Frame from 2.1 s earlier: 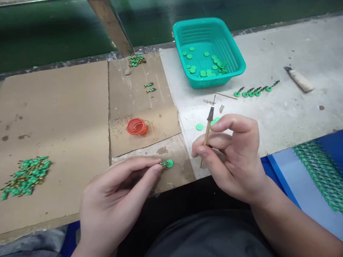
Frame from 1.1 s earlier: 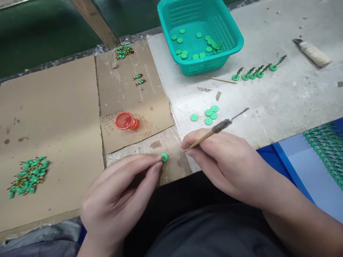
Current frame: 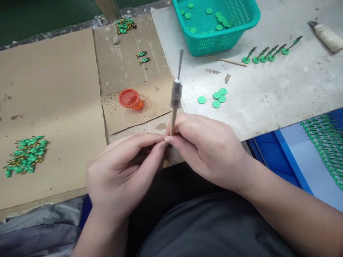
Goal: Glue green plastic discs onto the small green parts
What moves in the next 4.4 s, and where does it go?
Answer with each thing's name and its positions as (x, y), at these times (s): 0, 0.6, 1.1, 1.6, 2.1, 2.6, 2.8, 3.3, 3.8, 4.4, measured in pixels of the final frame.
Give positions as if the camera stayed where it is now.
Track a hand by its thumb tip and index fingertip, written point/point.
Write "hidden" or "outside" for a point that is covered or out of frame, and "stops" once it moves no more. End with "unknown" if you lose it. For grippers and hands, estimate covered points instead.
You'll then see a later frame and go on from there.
wooden-handled glue brush: (175, 106) (200, 96) (190, 115) (200, 96) (181, 95) (139, 92) (165, 88) (206, 103) (205, 104) (297, 130)
small green figure with disc base: hidden (169, 140) (169, 140) (169, 140) (169, 140) (170, 139) (170, 139) (122, 186) hidden (254, 88)
left hand: (160, 143)/(168, 141) (162, 144)/(169, 141) (160, 144)/(168, 141) (162, 142)/(168, 139) (160, 144)/(167, 139) (161, 143)/(167, 140) (162, 140)/(167, 138) (111, 170)/(110, 169) unknown
right hand: (170, 136)/(173, 149) (174, 130)/(179, 142) (170, 137)/(171, 145) (173, 128)/(179, 140) (168, 130)/(169, 140) (162, 129)/(170, 141) (167, 124)/(177, 135) (185, 127)/(187, 135) (186, 129)/(189, 139) (275, 146)/(270, 155)

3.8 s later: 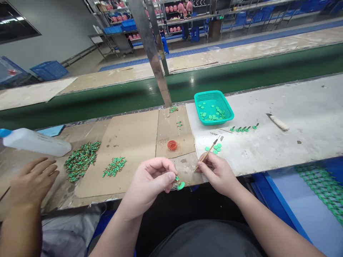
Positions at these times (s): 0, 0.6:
wooden-handled glue brush: (208, 152) (249, 170)
small green figure with disc base: (179, 183) (224, 150)
left hand: (181, 177)/(174, 178) (224, 144)/(220, 150)
right hand: (198, 163)/(200, 168) (238, 176)/(237, 181)

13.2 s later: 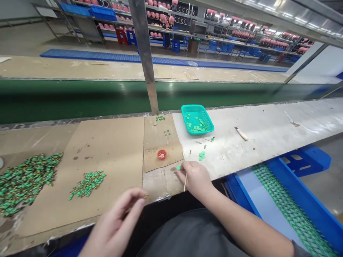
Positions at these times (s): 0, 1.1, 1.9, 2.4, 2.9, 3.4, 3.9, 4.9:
wooden-handled glue brush: (187, 171) (197, 165) (176, 147) (175, 151) (180, 165) (183, 177) (183, 175) (177, 148)
right hand: (178, 170)/(182, 173) (189, 159)/(182, 157) (163, 150)/(165, 155) (162, 152)/(165, 158) (174, 165)/(172, 163) (175, 174)/(174, 174) (174, 173)/(173, 173) (163, 150)/(165, 156)

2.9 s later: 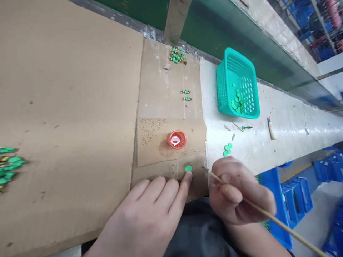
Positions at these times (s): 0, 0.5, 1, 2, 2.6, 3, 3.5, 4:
wooden-handled glue brush: (257, 208) (240, 219) (237, 214) (245, 154) (256, 177) (247, 218) (245, 213) (257, 209)
right hand: (223, 186)/(218, 181) (209, 195)/(206, 192) (206, 190)/(204, 189) (198, 141)/(198, 154) (211, 157)/(209, 164) (212, 190)/(207, 189) (209, 186)/(205, 187) (220, 181)/(217, 183)

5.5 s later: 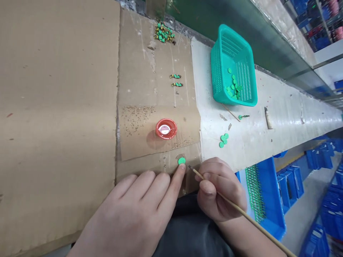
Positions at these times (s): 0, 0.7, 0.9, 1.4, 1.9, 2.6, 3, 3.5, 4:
wooden-handled glue brush: (238, 209) (238, 206) (255, 197) (229, 179) (210, 178) (212, 179) (219, 193) (216, 187) (229, 185)
green plastic disc: (182, 161) (182, 161) (182, 161) (182, 161) (182, 162) (183, 163) (189, 172) (193, 174) (202, 180)
small green and gold figure: hidden hidden hidden hidden (169, 196) (169, 196) (169, 196) (174, 206) (180, 216)
left hand: (163, 194)/(183, 166) (161, 196)/(182, 168) (158, 196)/(182, 166) (171, 190)/(185, 170) (169, 193)/(182, 173) (166, 194)/(184, 174) (165, 194)/(185, 173) (174, 196)/(186, 178) (177, 212)/(166, 204)
right hand: (205, 181)/(200, 181) (202, 180)/(198, 179) (217, 178)/(214, 173) (210, 163)/(203, 163) (194, 168)/(190, 173) (195, 166)/(192, 171) (204, 177)/(202, 186) (202, 175)/(199, 180) (225, 178)/(216, 167)

